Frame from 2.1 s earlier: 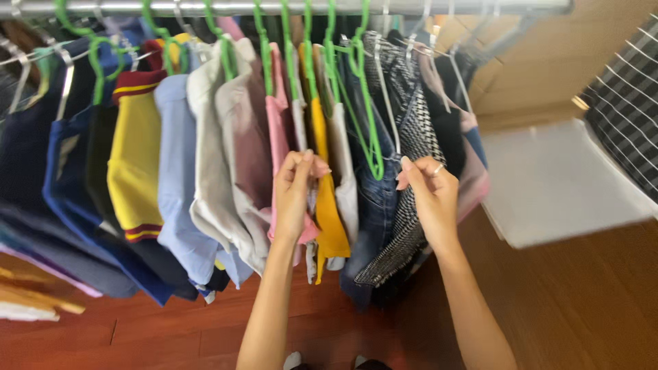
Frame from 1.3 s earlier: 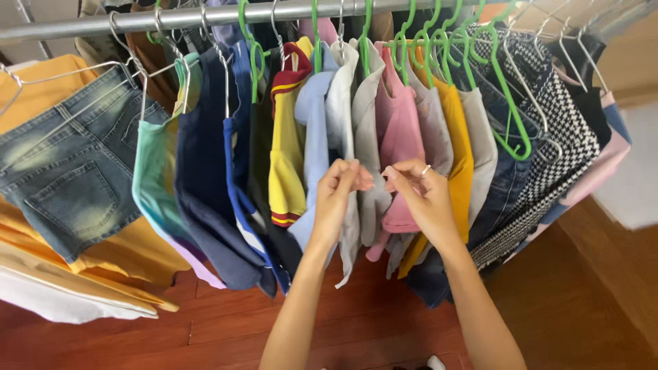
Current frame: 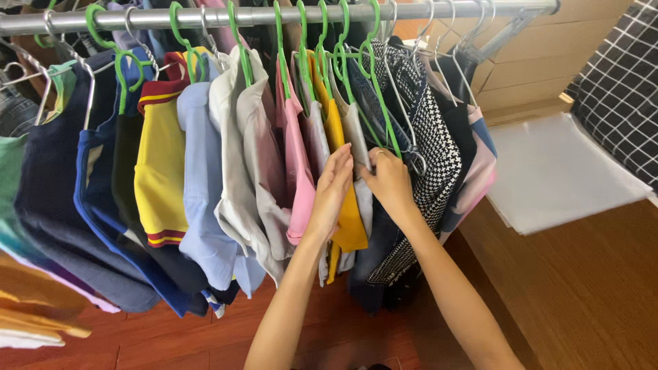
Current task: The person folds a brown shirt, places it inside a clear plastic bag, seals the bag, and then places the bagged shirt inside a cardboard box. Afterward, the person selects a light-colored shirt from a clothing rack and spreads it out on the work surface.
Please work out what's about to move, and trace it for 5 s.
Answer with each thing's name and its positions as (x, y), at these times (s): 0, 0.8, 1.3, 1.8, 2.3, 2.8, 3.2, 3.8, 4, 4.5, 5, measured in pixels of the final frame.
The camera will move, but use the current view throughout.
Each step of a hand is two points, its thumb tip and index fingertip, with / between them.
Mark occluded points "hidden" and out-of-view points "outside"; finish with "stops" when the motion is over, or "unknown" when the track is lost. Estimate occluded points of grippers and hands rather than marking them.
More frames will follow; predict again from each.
light grey LAAS t-shirt: (358, 164) (389, 210) (389, 237) (412, 258) (420, 253) (425, 251) (433, 253) (424, 251) (415, 245) (416, 244) (426, 260)
green plastic hanger: (345, 79) (345, 79) (365, 116) (346, 85) stops
left hand: (351, 162)/(348, 144) (399, 135)/(378, 142) (381, 179)/(379, 195) (389, 174)/(379, 176) (460, 189)/(459, 182) (464, 184)/(463, 180) (446, 186)/(441, 189) (430, 178)/(426, 183) (429, 176)/(425, 183) (425, 170)/(421, 177) (420, 176)/(416, 182)
right hand: (361, 170)/(369, 161) (416, 199)/(410, 190) (397, 202)/(388, 204) (429, 212)/(434, 207) (462, 206)/(466, 200) (448, 209)/(459, 200) (446, 213)/(450, 210) (458, 230)/(461, 224) (450, 229)/(451, 227) (445, 232)/(454, 229) (461, 233)/(458, 231)

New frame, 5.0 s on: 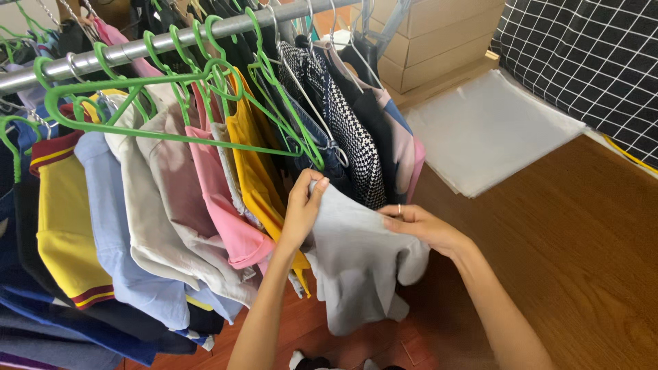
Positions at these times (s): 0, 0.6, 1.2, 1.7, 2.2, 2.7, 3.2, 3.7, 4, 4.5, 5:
light grey LAAS t-shirt: (358, 255) (356, 252) (376, 257) (404, 251) (410, 273) (383, 305) outside outside outside outside outside
left hand: (325, 176)/(324, 183) (353, 181)/(348, 184) (365, 214)/(354, 206) (317, 210)/(324, 196) (328, 215)/(331, 207) (340, 246)/(345, 243) (374, 261)/(369, 263) (324, 324)/(329, 315) (331, 283)/(331, 284) (332, 289)/(329, 285) (333, 261)/(343, 257)
right hand: (373, 223)/(373, 222) (353, 197)/(359, 209) (376, 201)/(368, 199) (461, 202)/(454, 200) (487, 246)/(478, 242) (513, 352)/(503, 342) outside outside outside outside outside

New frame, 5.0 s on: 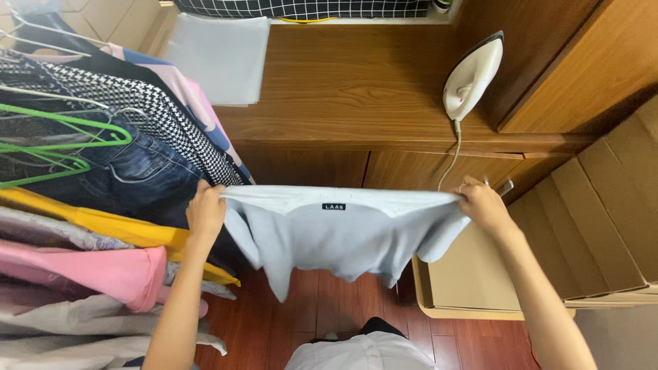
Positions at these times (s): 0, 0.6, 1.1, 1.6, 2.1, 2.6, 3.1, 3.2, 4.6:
light grey LAAS t-shirt: (337, 231) (335, 193) (347, 228) (344, 218) (343, 119) (341, 94) (346, 108) (346, 105) (343, 92)
left hand: (221, 200)/(225, 192) (231, 159)/(236, 144) (257, 195)/(246, 191) (252, 172)/(251, 172) (257, 62)/(260, 58) (264, 29)/(264, 26) (285, 40)/(278, 30) (290, 43)/(283, 32) (298, 29)/(296, 23)
right hand: (456, 201)/(453, 195) (462, 166)/(459, 164) (461, 181)/(459, 182) (455, 169)/(451, 166) (435, 63)/(431, 63) (410, 33)/(408, 35) (393, 51)/(395, 48) (387, 47)/(388, 37) (372, 32)/(373, 25)

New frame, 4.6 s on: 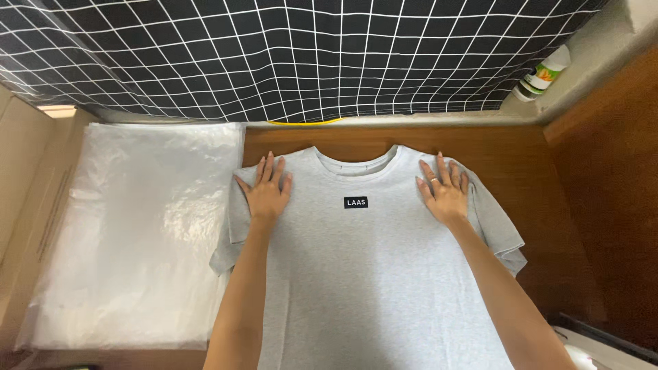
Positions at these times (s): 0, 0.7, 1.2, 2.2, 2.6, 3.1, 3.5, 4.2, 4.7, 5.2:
light grey LAAS t-shirt: (368, 277) (363, 258) (364, 257) (364, 257) (364, 257) (359, 260) (361, 259) stops
left hand: (288, 176)/(284, 160) (303, 156)/(290, 140) (325, 156)/(308, 137) (418, 165)/(415, 146) stops
right hand: (419, 183)/(420, 164) (418, 158)/(425, 146) (380, 154)/(395, 134) (467, 169)/(469, 158) (471, 175)/(475, 163) (533, 195)/(544, 203) (525, 188)/(537, 195) (525, 186)/(542, 193) (523, 186)/(538, 194) (544, 173)/(545, 183)

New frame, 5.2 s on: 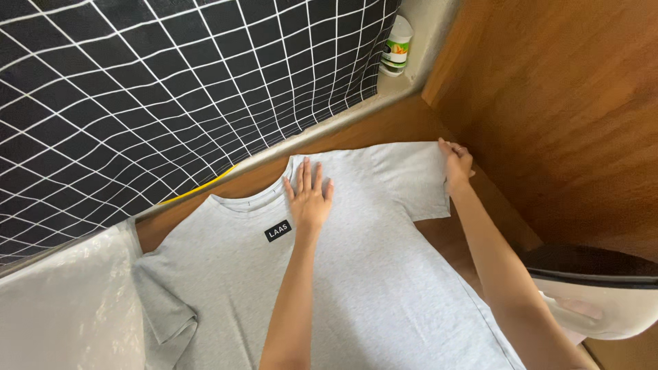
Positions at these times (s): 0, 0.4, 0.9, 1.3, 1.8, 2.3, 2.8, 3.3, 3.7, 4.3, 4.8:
left hand: (331, 184)/(320, 166) (332, 184)/(321, 166) (330, 183)/(319, 166) (332, 184)/(321, 166) (332, 184)/(321, 166) (333, 185)/(322, 167) (401, 171)/(400, 158) (408, 179)/(402, 158) (416, 186)/(403, 158) (403, 172)/(394, 154) (388, 171)/(387, 154)
right hand: (438, 139)/(443, 146) (437, 143)/(442, 146) (349, 179)/(353, 161) (438, 172)/(444, 151) (370, 188)/(371, 169) (437, 177)/(450, 170) (446, 175)/(451, 177) (441, 171)/(449, 176) (438, 171)/(446, 180) (449, 174)/(452, 182) (382, 158)/(382, 144)

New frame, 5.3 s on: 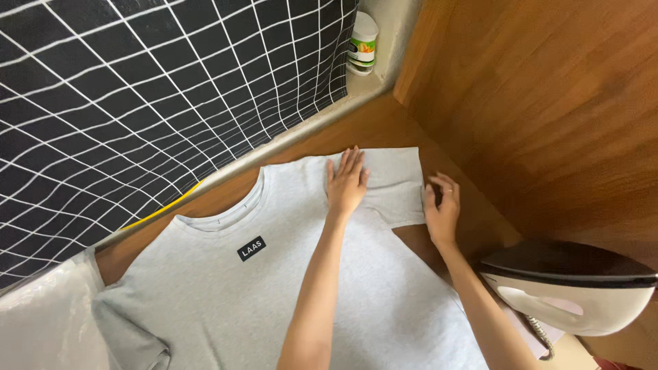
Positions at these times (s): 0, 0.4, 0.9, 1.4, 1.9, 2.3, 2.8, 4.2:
left hand: (367, 172)/(362, 153) (394, 176)/(396, 161) (395, 169)/(392, 156) (388, 171)/(385, 159) (395, 216)/(391, 216) (391, 225)/(387, 226) (346, 182)/(343, 168) (296, 191)/(285, 172)
right hand: (429, 188)/(431, 177) (417, 192)/(424, 195) (421, 195)/(430, 207) (432, 186)/(437, 189) (379, 167)/(378, 155) (381, 172)/(380, 153) (347, 195)/(341, 173) (383, 166)/(391, 145)

